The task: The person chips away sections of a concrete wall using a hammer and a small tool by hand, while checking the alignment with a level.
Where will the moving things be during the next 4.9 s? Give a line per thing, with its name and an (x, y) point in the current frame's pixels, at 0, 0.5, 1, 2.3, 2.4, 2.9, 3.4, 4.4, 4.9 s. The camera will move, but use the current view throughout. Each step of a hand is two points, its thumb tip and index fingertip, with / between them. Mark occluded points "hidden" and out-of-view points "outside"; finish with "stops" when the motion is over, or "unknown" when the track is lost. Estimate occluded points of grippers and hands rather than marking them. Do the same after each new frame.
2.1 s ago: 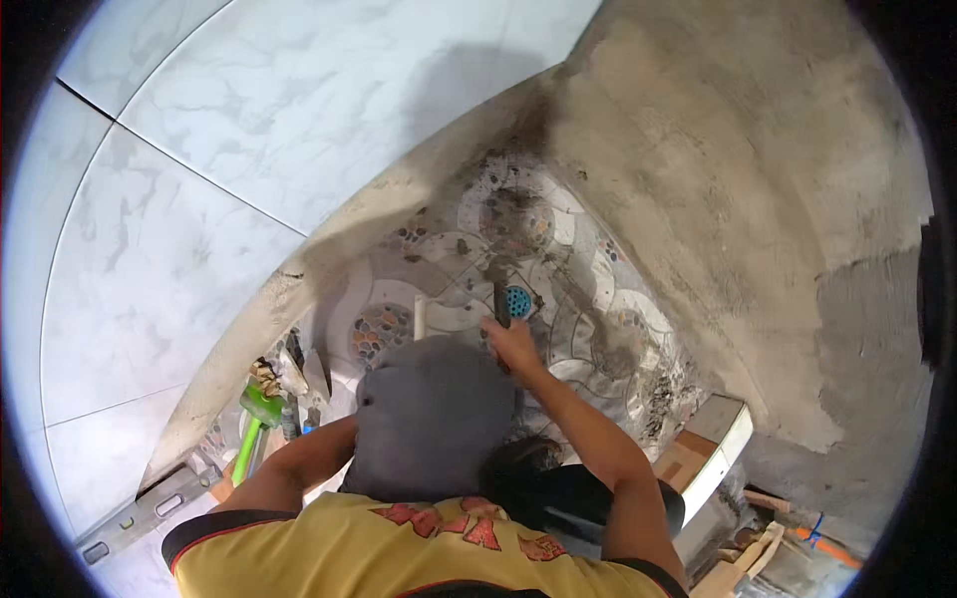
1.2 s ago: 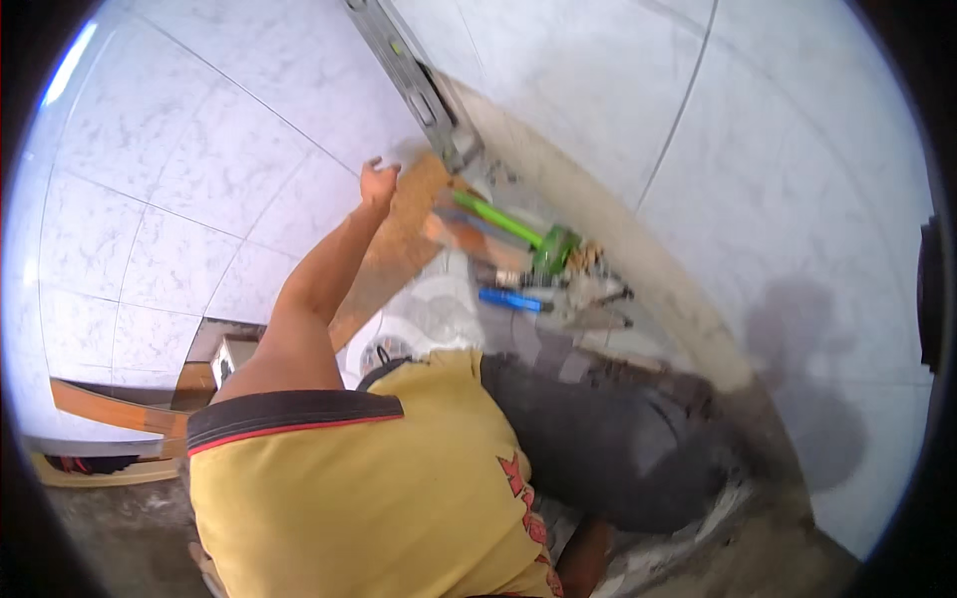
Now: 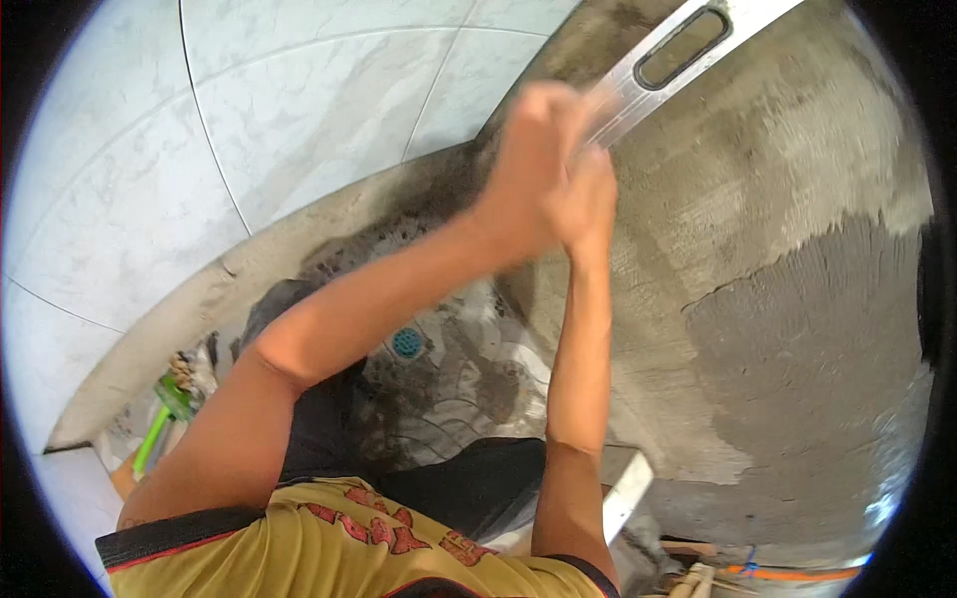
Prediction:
silver spirit level: (595, 120) (533, 114) (531, 107) (538, 104) (521, 113) (549, 105) (531, 108) (569, 156) (459, 275)
left hand: (587, 148)/(606, 94) (494, 416)/(498, 411) (516, 413)/(525, 407) (544, 420)/(550, 417) (529, 423)/(533, 414) (541, 421)/(554, 417) (528, 415)/(539, 410) (566, 336)/(574, 328) (452, 212)/(415, 191)
right hand: (560, 145)/(572, 134) (514, 117)/(530, 110) (513, 106)/(535, 96) (527, 101)/(542, 100) (512, 108)/(525, 105) (538, 98)/(552, 99) (519, 102)/(536, 97) (560, 150)/(571, 145) (517, 264)/(519, 236)

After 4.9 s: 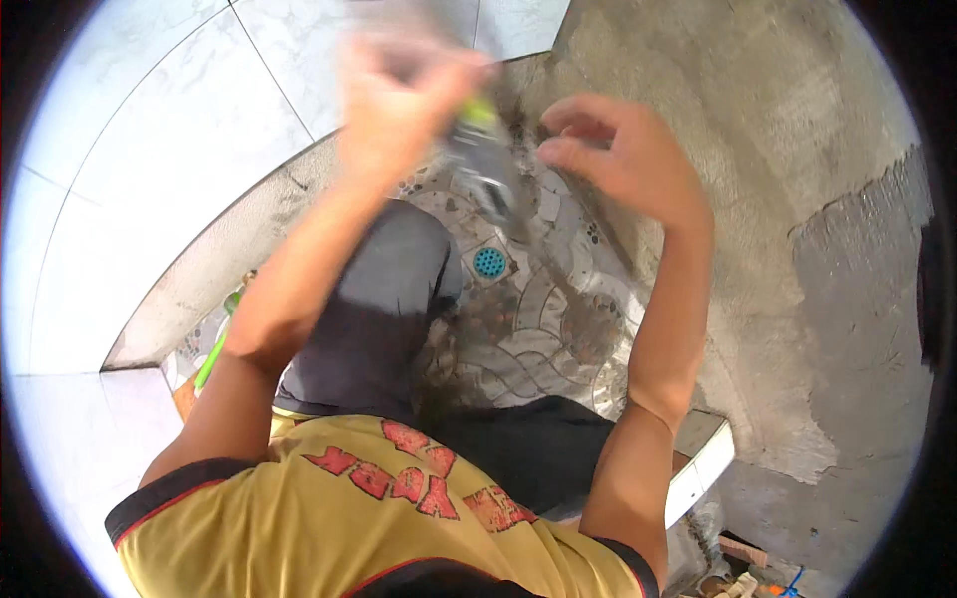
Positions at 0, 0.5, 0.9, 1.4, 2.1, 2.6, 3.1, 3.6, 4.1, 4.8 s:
silver spirit level: (456, 102) (48, 388) (86, 448) (101, 400) (113, 383) stops
claw hammer with black handle: hidden hidden hidden hidden (408, 262) (457, 238) (525, 160) (523, 118) (543, 96) (555, 91)
small chisel tool with white handle: (338, 274) (338, 274) (338, 274) (338, 274) (334, 253) (397, 159) (519, 98) (532, 95) (535, 85) (533, 79)
right hand: (566, 133)/(570, 109) (642, 178)/(644, 183) (578, 191)/(582, 194) (540, 254)/(543, 248) (416, 286)/(423, 273) (439, 251)/(444, 256) (524, 194)/(523, 211) (537, 150)/(526, 173) (556, 104)/(535, 130) (562, 91)/(550, 123)

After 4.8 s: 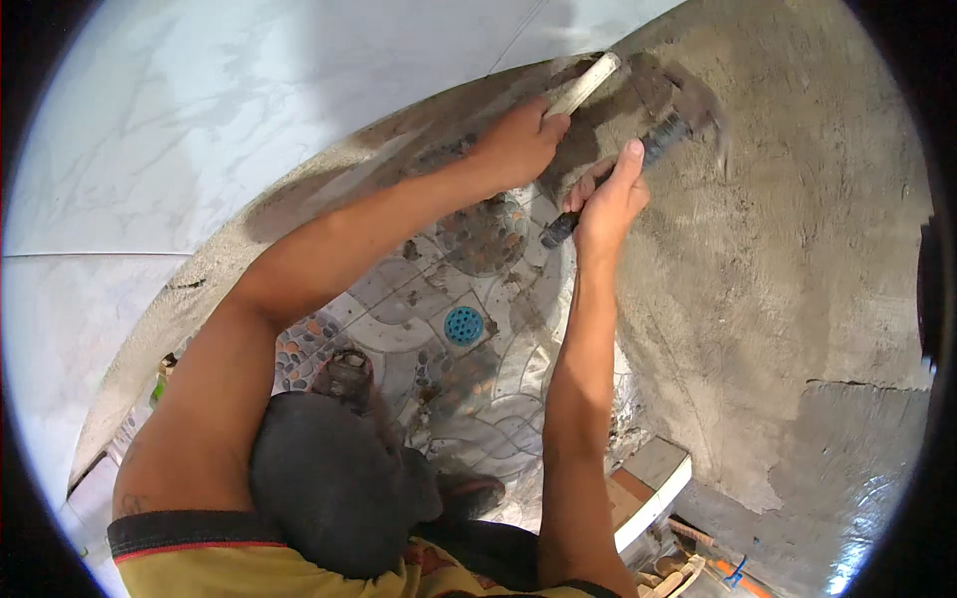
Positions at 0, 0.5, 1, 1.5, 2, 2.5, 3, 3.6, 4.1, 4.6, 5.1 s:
claw hammer with black handle: (643, 154) (606, 146) (615, 184) (586, 151) (626, 185) (631, 181) (600, 146) (632, 161) (614, 177) (623, 164) (625, 146)
small chisel tool with white handle: (579, 91) (553, 110) (560, 96) (552, 89) (564, 97) (571, 94) (562, 85) (571, 92) stops
left hand: (565, 112)/(549, 114) (543, 129)/(527, 121) (538, 118)/(524, 113) (531, 112)/(512, 96) (537, 116)/(518, 104) (549, 113)/(535, 103) (542, 106)/(527, 94) (555, 108)/(539, 106) (546, 119)/(535, 109) (545, 121)/(530, 108) (560, 115)/(548, 117)
right hand: (631, 133)/(598, 175) (599, 139)/(577, 185) (569, 170)/(561, 204) (564, 150)/(560, 164) (569, 160)/(563, 177) (582, 168)/(575, 186) (569, 148)/(560, 172) (584, 148)/(578, 167) (574, 182)/(570, 202) (584, 154)/(580, 169) (590, 148)/(588, 170)

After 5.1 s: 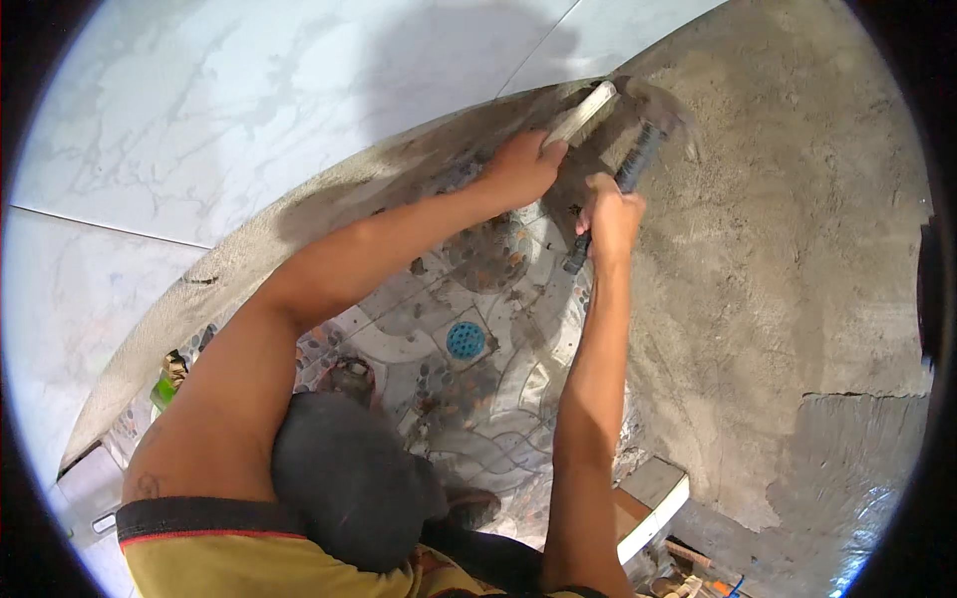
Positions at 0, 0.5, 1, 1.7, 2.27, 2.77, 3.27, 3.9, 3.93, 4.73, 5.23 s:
claw hammer with black handle: (628, 170) (622, 171) (620, 172) (606, 229) (596, 201) (616, 208) (585, 187) (622, 200) (618, 195) (633, 202) (637, 180)
small chisel tool with white handle: (577, 117) (575, 119) (572, 116) (555, 131) (564, 124) (562, 134) (556, 124) (566, 128) (571, 124) (572, 122) (561, 116)
left hand: (567, 140)/(555, 141) (564, 145)/(552, 143) (557, 140)/(546, 141) (533, 164)/(519, 159) (544, 152)/(527, 151) (539, 152)/(524, 148) (534, 150)/(522, 144) (545, 143)/(531, 139) (546, 144)/(532, 143) (547, 140)/(539, 137) (548, 139)/(541, 153)
right hand: (595, 172)/(592, 194) (600, 178)/(599, 201) (597, 175)/(594, 195) (574, 226)/(569, 254) (568, 182)/(561, 200) (575, 193)/(574, 206) (551, 183)/(546, 195) (577, 179)/(568, 196) (576, 178)/(568, 196) (590, 183)/(585, 202) (602, 172)/(595, 193)

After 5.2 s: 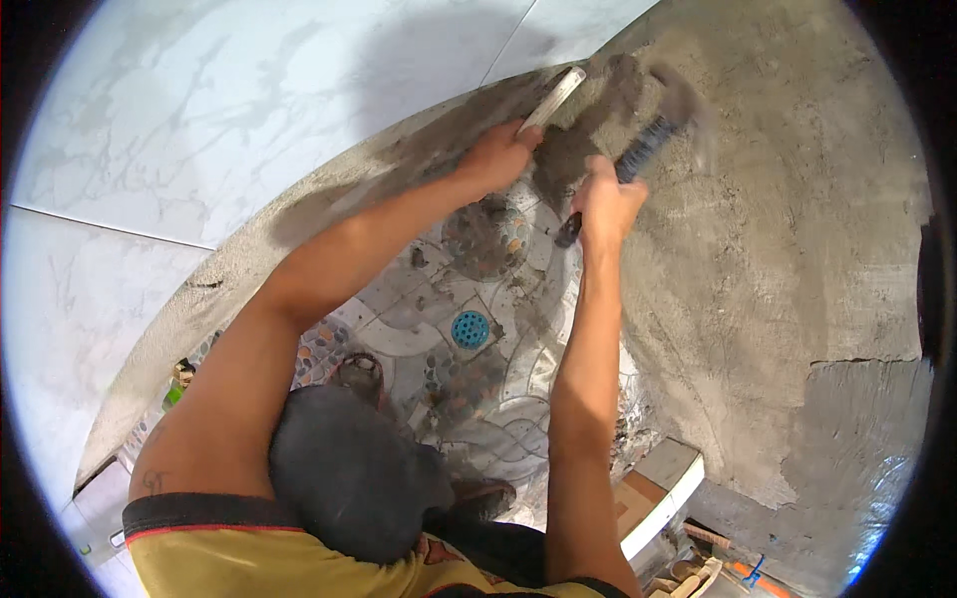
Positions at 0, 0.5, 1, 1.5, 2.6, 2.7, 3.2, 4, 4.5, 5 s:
claw hammer with black handle: (630, 161) (609, 171) (602, 217) (583, 200) (623, 161) (614, 167) (554, 295) (560, 258) (588, 166) (590, 168)
small chisel tool with white handle: (550, 103) (557, 109) (554, 124) (556, 121) (559, 103) (567, 106) (534, 130) (542, 120) (550, 118) (555, 116)
left hand: (538, 127)/(534, 141) (535, 139)/(526, 147) (525, 144)/(514, 128) (518, 137)/(511, 136) (548, 125)/(542, 136) (544, 136)/(536, 142) (508, 154)/(495, 154) (524, 144)/(510, 146) (535, 138)/(523, 148) (538, 137)/(526, 143)
right hand: (594, 155)/(589, 177) (582, 182)/(581, 199) (563, 217)/(559, 232) (543, 171)/(539, 182) (593, 159)/(590, 179) (591, 174)/(591, 193) (524, 292)/(524, 314) (550, 261)/(529, 292) (606, 156)/(572, 191) (600, 149)/(573, 190)

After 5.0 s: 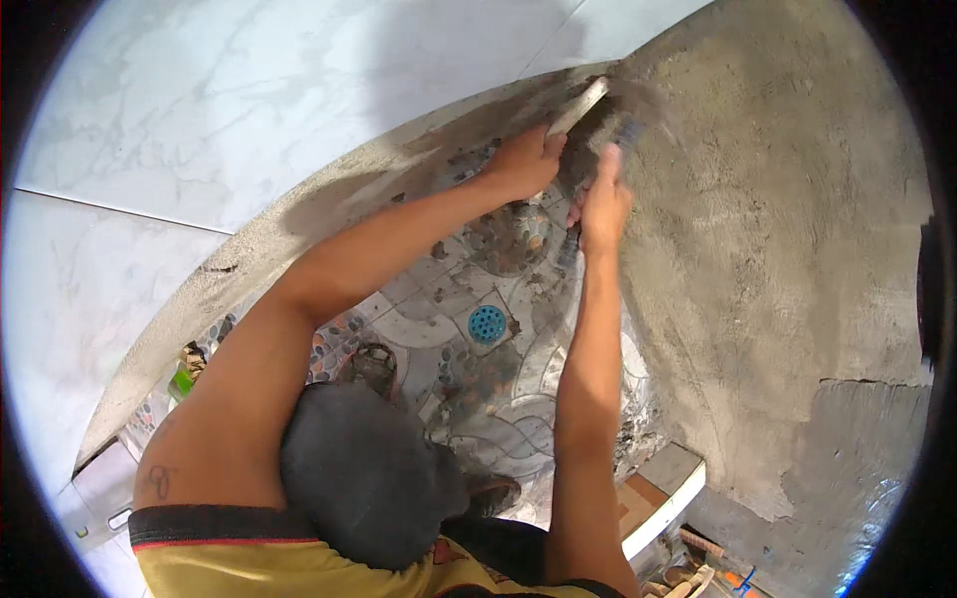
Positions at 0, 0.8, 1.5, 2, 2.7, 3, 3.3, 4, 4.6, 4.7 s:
claw hammer with black handle: (610, 164) (624, 183) (644, 147) (638, 140) (626, 202) (585, 231) (592, 215) (570, 183) (623, 188) (606, 166)
small chisel tool with white handle: (576, 111) (579, 134) (586, 91) (590, 96) (510, 172) (557, 121) (549, 118) (568, 121) stops
left hand: (559, 131)/(545, 136) (562, 150)/(545, 146) (584, 115)/(580, 136) (585, 121)/(576, 139) (507, 183)/(497, 188) (533, 143)/(520, 131) (521, 135)/(511, 125) (553, 142)/(536, 143) (564, 138)/(546, 141) (563, 136)/(544, 140)
right hand: (621, 145)/(593, 185) (629, 171)/(601, 207) (645, 135)/(616, 175) (637, 128)/(614, 176) (603, 191)/(590, 229) (554, 216)/(553, 241) (559, 188)/(554, 202) (562, 172)/(558, 180) (586, 170)/(578, 183) (575, 170)/(573, 185)

